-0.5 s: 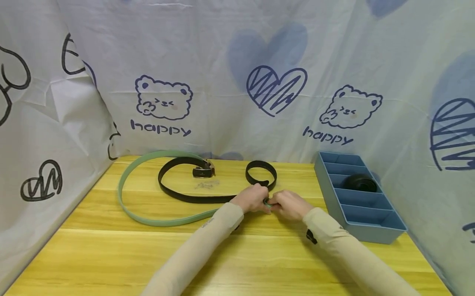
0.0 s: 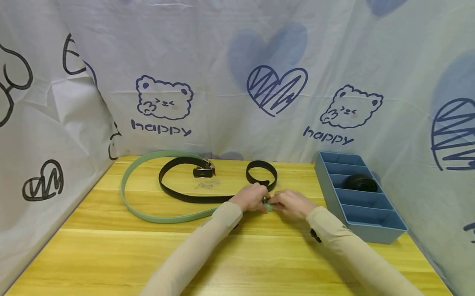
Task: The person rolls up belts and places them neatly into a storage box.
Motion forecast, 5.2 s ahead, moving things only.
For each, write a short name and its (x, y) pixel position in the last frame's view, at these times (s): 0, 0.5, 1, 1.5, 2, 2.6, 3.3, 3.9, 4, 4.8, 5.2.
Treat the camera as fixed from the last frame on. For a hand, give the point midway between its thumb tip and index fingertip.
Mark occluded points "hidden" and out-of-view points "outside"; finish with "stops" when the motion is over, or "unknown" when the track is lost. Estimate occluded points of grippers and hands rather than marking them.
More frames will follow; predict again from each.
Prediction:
green belt with gold buckle: (169, 220) (171, 219) (172, 215) (173, 216) (175, 213) (176, 210) (178, 209) (181, 207) stops

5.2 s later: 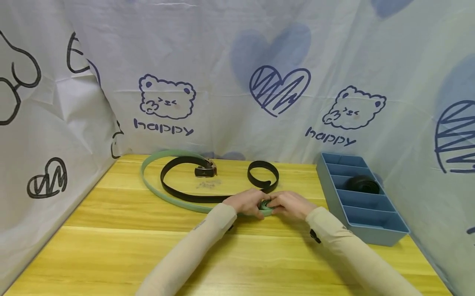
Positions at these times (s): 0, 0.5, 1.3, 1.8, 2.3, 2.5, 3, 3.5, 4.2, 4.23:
green belt with gold buckle: (186, 206) (188, 204) (190, 202) (191, 200) (194, 201) (194, 201) (197, 202) stops

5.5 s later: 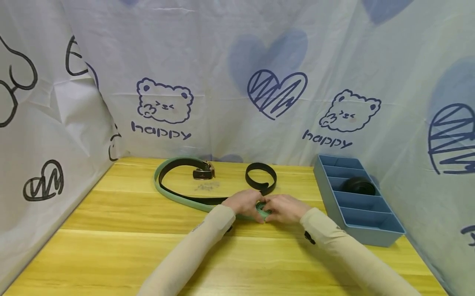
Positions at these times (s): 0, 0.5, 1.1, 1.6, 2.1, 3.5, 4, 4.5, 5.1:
green belt with gold buckle: (200, 206) (201, 207) (201, 206) (202, 205) (221, 212) (219, 211) (219, 211) (217, 209) (214, 210)
left hand: (261, 214) (263, 209) (261, 210) (259, 211) (235, 183) (216, 174) (216, 169) (214, 171) (202, 160)

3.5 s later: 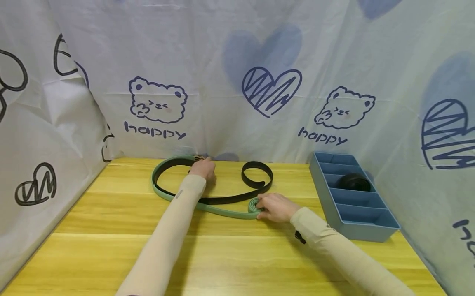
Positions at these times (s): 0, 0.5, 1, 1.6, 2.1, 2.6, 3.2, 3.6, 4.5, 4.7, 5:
green belt with gold buckle: (215, 210) (215, 210) (214, 209) (210, 209) (202, 214) (196, 222) (195, 221) (201, 221) (195, 220) (193, 218) (253, 212)
left hand: (212, 173) (212, 169) (210, 170) (198, 159) (165, 164) (168, 166) (210, 172) (227, 183) (252, 205) stops

